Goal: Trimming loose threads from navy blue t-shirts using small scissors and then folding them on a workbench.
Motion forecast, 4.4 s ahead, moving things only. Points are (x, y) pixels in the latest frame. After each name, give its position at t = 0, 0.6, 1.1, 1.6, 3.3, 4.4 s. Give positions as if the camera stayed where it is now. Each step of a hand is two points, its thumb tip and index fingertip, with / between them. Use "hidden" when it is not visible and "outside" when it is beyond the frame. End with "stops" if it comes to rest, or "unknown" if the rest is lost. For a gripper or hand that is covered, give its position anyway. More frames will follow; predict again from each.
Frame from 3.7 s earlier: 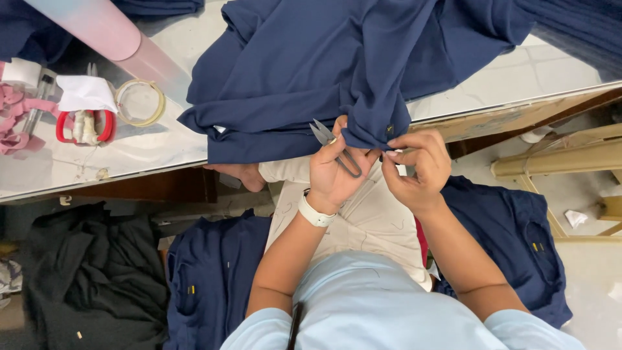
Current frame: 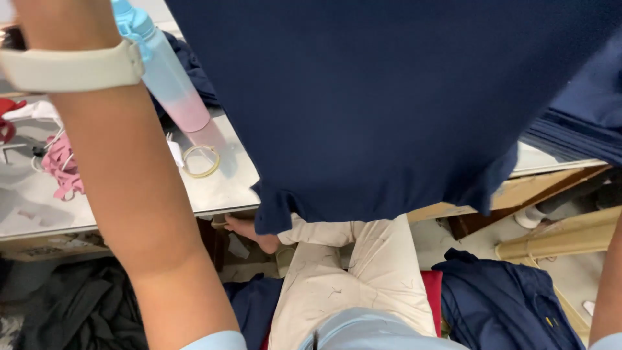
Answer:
navy blue t-shirt: hidden hidden (353, 148) (354, 157) (362, 134) (354, 137)
small black thread scissors: hidden hidden hidden (305, 105) hidden (222, 125)

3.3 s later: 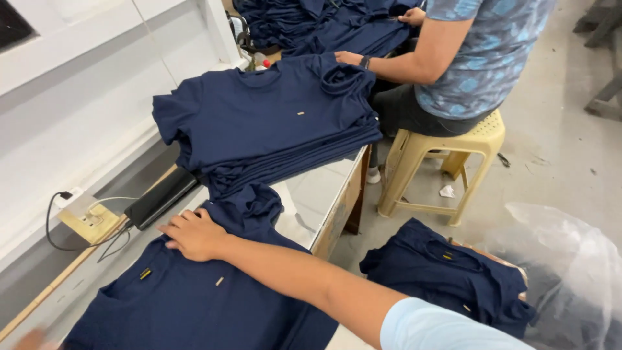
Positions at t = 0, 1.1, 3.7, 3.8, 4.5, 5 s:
navy blue t-shirt: (199, 297) (188, 327) outside outside (197, 321) (225, 335)

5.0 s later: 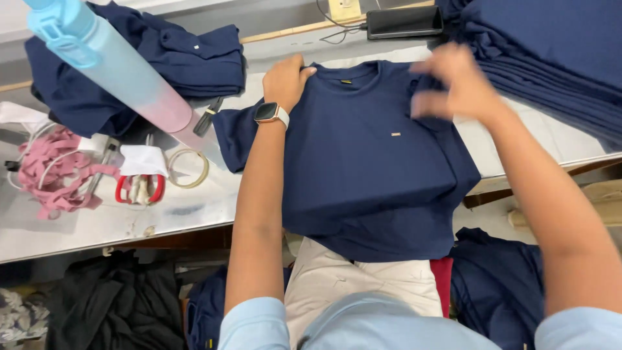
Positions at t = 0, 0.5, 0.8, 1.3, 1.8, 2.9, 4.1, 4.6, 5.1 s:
navy blue t-shirt: (364, 160) (368, 154) (370, 160) (369, 150) (367, 148) (368, 147) (368, 148) (366, 147) (370, 141)
left hand: (313, 67)/(298, 75) (318, 75)/(299, 64) (375, 82)/(364, 87) (341, 47)/(342, 48) (312, 58)/(306, 58) (321, 60)/(316, 53) (340, 66)/(332, 68) (308, 61)/(305, 67) (298, 53)/(301, 55)
right hand: (416, 112)/(412, 70) (443, 105)/(444, 105) (364, 128)/(356, 106) (387, 78)/(380, 75) (382, 55)/(385, 49) (376, 54)/(377, 41) (371, 69)/(350, 79) (386, 52)/(389, 52) (402, 36)/(412, 46)

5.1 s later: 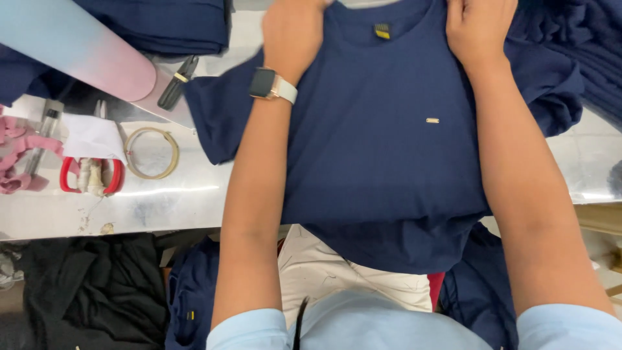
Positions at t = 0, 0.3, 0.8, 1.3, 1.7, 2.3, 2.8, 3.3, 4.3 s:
navy blue t-shirt: (387, 136) (382, 132) (380, 135) (377, 138) (379, 138) (380, 129) (381, 133) (371, 149) (400, 222)
left hand: (307, 6)/(311, 10) outside/(309, 3) (319, 7)/(311, 20) (271, 11)/(272, 29) (322, 18)/(316, 23) outside/(307, 2) outside (224, 104)/(227, 83) (226, 228)/(201, 221)
right hand: outside/(466, 9) outside/(454, 7) (427, 1)/(442, 8) outside/(435, 13) (432, 12)/(425, 2) outside outside (546, 119)/(542, 101) (592, 204)/(607, 205)

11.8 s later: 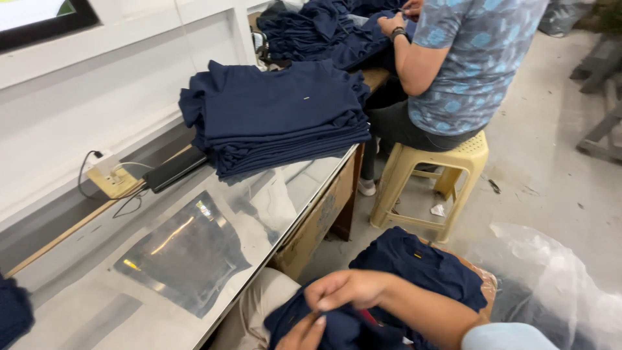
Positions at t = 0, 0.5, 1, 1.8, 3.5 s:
navy blue t-shirt: (330, 326) (304, 291) (316, 338) (274, 344) (201, 260)
right hand: (320, 307)/(327, 311) (285, 346)/outside (271, 334)/(272, 328) (268, 311)/(271, 312) (331, 204)/(323, 202)

